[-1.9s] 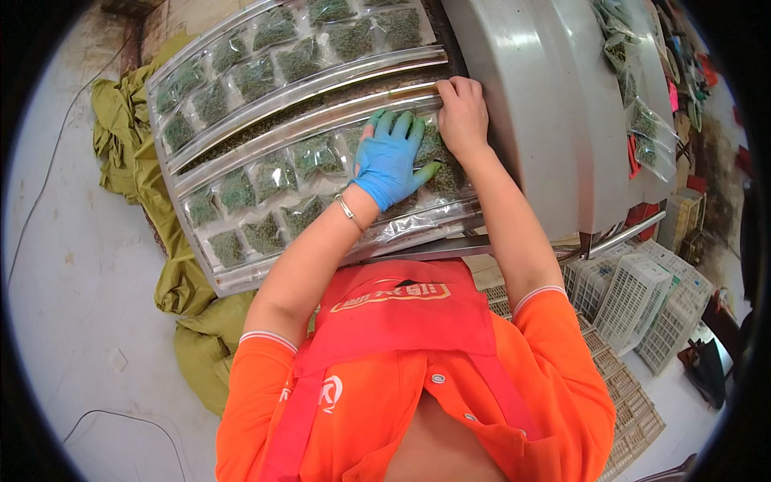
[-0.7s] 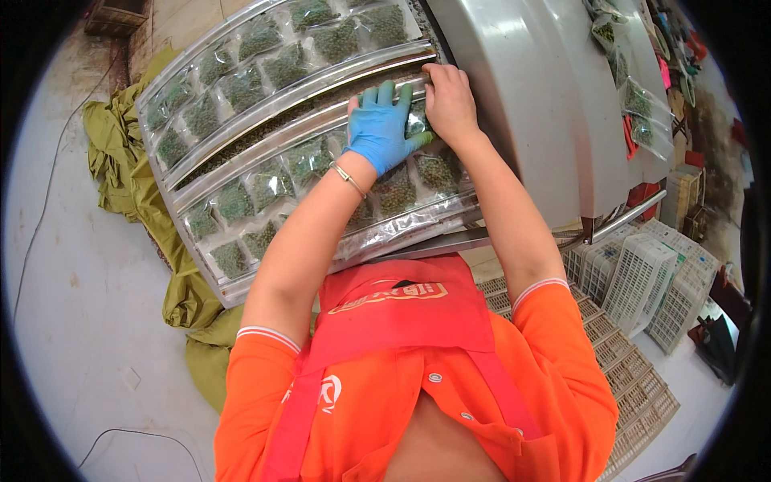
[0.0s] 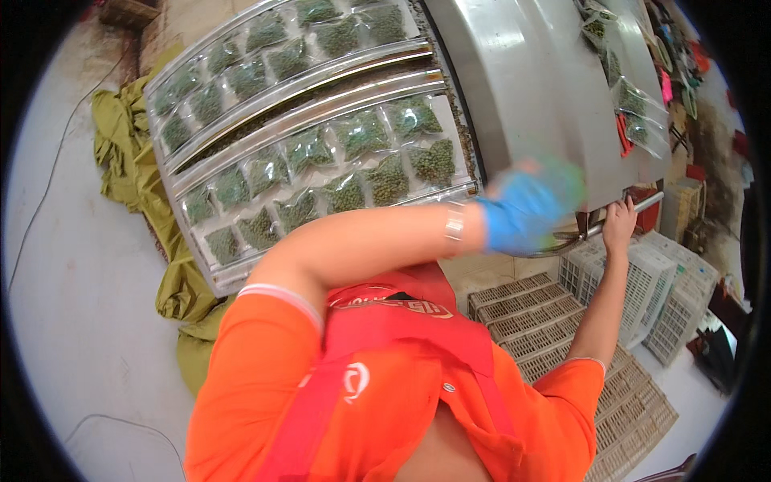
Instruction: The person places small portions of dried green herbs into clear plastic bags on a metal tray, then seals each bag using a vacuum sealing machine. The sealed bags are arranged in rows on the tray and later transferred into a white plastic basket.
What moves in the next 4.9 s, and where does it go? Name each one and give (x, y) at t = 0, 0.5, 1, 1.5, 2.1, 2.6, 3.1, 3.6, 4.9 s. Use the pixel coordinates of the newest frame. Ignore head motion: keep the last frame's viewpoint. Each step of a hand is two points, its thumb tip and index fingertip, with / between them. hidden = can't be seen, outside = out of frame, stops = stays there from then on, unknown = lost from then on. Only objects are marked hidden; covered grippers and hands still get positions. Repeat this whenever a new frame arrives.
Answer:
stainless steel vacuum sealer lid: (560, 96) (555, 70) (435, 171) (294, 127) (318, 114) (312, 108) stops
row of vacuum-sealed herb bags: hidden hidden hidden (587, 131) (587, 131) (587, 131) (587, 131) (598, 131) (642, 103)
row of vacuum-sealed herb bags: hidden hidden hidden (571, 84) (571, 84) (571, 84) (571, 84) (571, 84) (552, 92)
left hand: (545, 219)/(558, 182) (615, 220)/(614, 220) (504, 330)/(494, 350) (301, 302)/(287, 301) (308, 316)/(299, 300) (554, 221)/(547, 191) (511, 156)/(492, 123) (553, 146)/(535, 120) (534, 99)/(508, 76)
right hand: (615, 203)/(617, 204) (622, 197)/(624, 207) (579, 354)/(590, 353) (307, 310)/(319, 297) (318, 322)/(322, 312) (566, 168)/(570, 143) (571, 151)/(589, 126) (590, 151)/(594, 123) (640, 107)/(645, 94)

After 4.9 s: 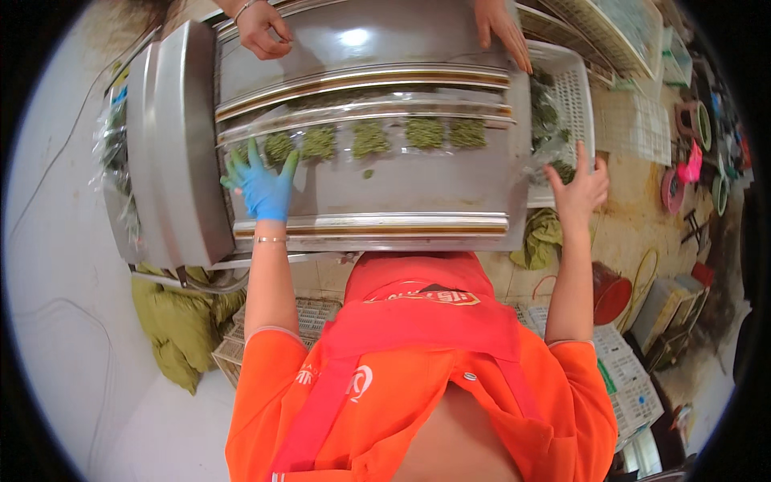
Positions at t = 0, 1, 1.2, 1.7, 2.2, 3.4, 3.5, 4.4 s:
row of vacuum-sealed herb bags: (367, 137) (393, 173) (482, 167) (554, 129) hidden hidden hidden hidden
bunch of unsealed herb bags: hidden hidden hidden hidden (273, 383) (273, 383) (269, 379) (259, 400)
left hand: (296, 156)/(252, 139) (352, 198)/(330, 165) (446, 200)/(427, 160) (457, 196)/(447, 165) (337, 337)/(319, 333) (270, 363)/(288, 379) (274, 364)/(291, 379) (273, 395)/(268, 397)
right hand: (546, 168)/(564, 147) (404, 200)/(400, 170) (504, 194)/(507, 171) (509, 169)/(515, 142) (330, 231)/(319, 225) (263, 359)/(270, 381) (267, 362)/(272, 381) (253, 394)/(255, 399)

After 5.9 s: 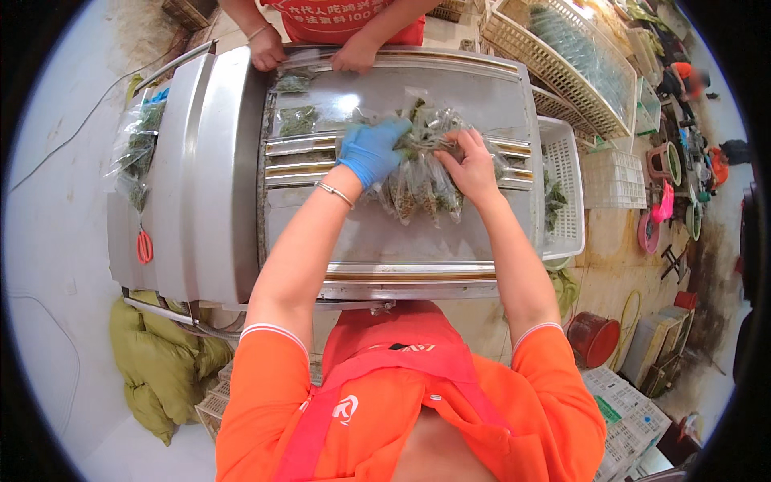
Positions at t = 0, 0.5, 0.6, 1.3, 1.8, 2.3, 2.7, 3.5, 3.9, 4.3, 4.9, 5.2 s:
bunch of unsealed herb bags: (419, 159) (416, 151) (415, 146) (401, 161) stops
small clear bag of green herbs: hidden hidden (399, 204) (355, 249) (346, 260) (298, 245) (301, 243) (302, 243) (295, 245) stops
small clear bag of green herbs: hidden hidden hidden (408, 204) (408, 204) (408, 204) (408, 204) (408, 204) (408, 204) (427, 230) (353, 262) (341, 244)
left hand: (408, 150)/(408, 127) (380, 178)/(376, 116) (368, 176)/(362, 120) (301, 227)/(312, 225) (331, 272)/(333, 259) (283, 254)/(285, 232) (286, 262)/(300, 233) (280, 248)/(299, 230) (283, 275)/(297, 260) (325, 289)/(327, 281) (351, 270)/(354, 260) (335, 264)/(331, 235)
right hand: (439, 153)/(448, 138) (416, 213)/(456, 158) (412, 211)/(450, 162) (384, 262)/(372, 253) (357, 272)/(369, 259) (321, 272)/(322, 262) (347, 309)/(343, 302) (335, 273)/(327, 262) (347, 284)/(344, 271) (446, 237)/(451, 228) (383, 274)/(388, 263) (370, 261)/(372, 251)

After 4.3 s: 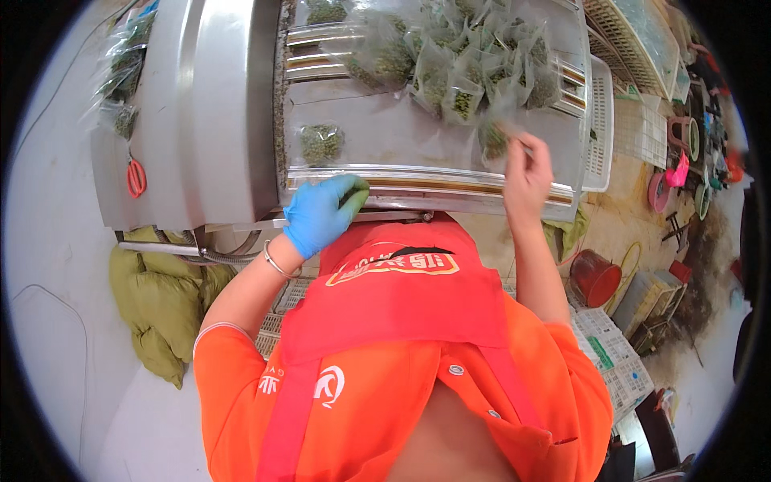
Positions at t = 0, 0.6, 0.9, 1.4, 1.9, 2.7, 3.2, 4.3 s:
small clear bag of green herbs: (494, 136) (398, 166) (386, 144) (386, 133) (387, 144) (379, 143) stops
small clear bag of green herbs: hidden (465, 102) (465, 102) (465, 102) (465, 102) (456, 165) (430, 140) (433, 145)
left hand: (363, 197)/(363, 188) (390, 175)/(391, 164) (371, 168)/(365, 135) (369, 146)/(400, 128) (362, 161)/(401, 137) (453, 172)/(448, 160) (414, 162)/(416, 127) (416, 170)/(445, 140)
right hand: (508, 147)/(514, 139) (427, 181)/(433, 169) (412, 165)/(416, 155) (400, 189)/(401, 169) (406, 186)/(412, 171) (472, 181)/(483, 173) (455, 156)/(454, 144) (447, 195)/(447, 189)

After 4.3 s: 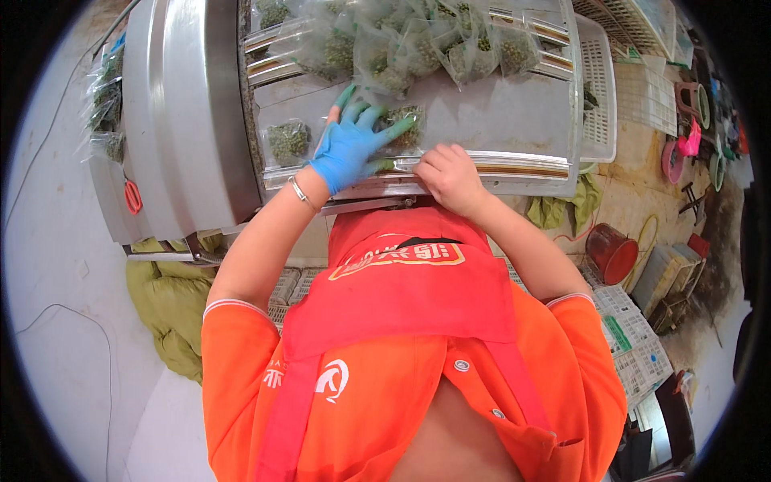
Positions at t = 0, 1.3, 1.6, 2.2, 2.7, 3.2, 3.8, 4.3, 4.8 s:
small clear bag of green herbs: (401, 128) (383, 131) stops
small clear bag of green herbs: hidden (468, 136) (444, 122) (445, 121) (431, 128) stops
small clear bag of green herbs: (514, 52) (514, 52) (514, 52) (514, 52) (509, 59) (510, 124) (489, 127) stops
left hand: (388, 156)/(412, 121) (461, 152)/(453, 133) (434, 155)/(423, 119) (418, 142)/(459, 119) (486, 172)/(499, 142) (515, 128)/(504, 131) (480, 153)/(468, 121) (468, 143)/(503, 123) (472, 185)/(487, 169)
right hand: (423, 178)/(422, 172) (492, 158)/(502, 152) (475, 141)/(475, 131) (473, 164)/(480, 154) (517, 54)/(524, 44) (535, 137)/(550, 117) (513, 150)/(523, 129) (513, 175)/(520, 164) (483, 106)/(490, 91)

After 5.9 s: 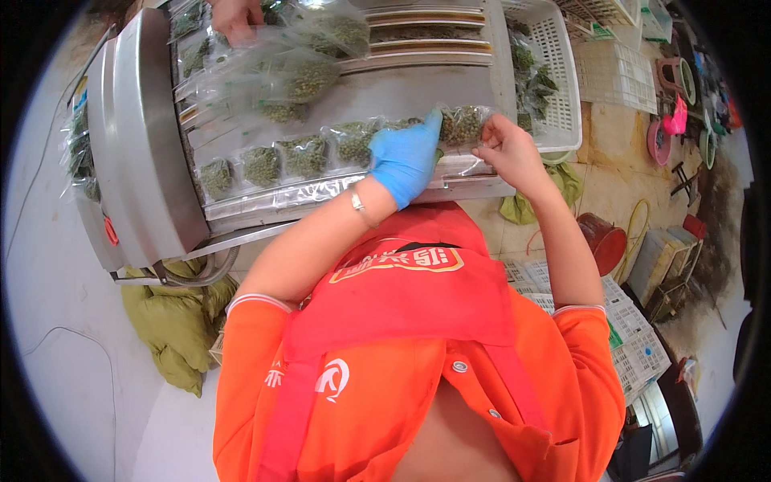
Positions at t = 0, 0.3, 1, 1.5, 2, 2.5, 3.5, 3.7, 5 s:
bunch of unsealed herb bags: (283, 66) (283, 66) (283, 66) (283, 66) (283, 66) (292, 62) (300, 49) stops
small clear bag of green herbs: (460, 129) (463, 130) (462, 139) (410, 136) (337, 137) (337, 137) hidden hidden hidden
small clear bag of green herbs: hidden hidden hidden (234, 97) (232, 97) (174, 154) (217, 133) (208, 144) (190, 131)
left hand: (436, 158)/(427, 123) (441, 154)/(456, 116) (441, 174)/(466, 141) (246, 149)/(215, 142) (246, 93)/(231, 91) (194, 155)/(182, 143) (217, 117)/(214, 121) (237, 121)/(216, 112) (311, 112)/(271, 85)
right hand: (477, 153)/(486, 137) (475, 167)/(484, 148) (475, 195)/(471, 176) (309, 144)/(266, 110) (277, 90)/(270, 72) (259, 91)/(252, 54) (246, 116)/(252, 109) (254, 107)/(251, 90) (354, 78)/(356, 75)

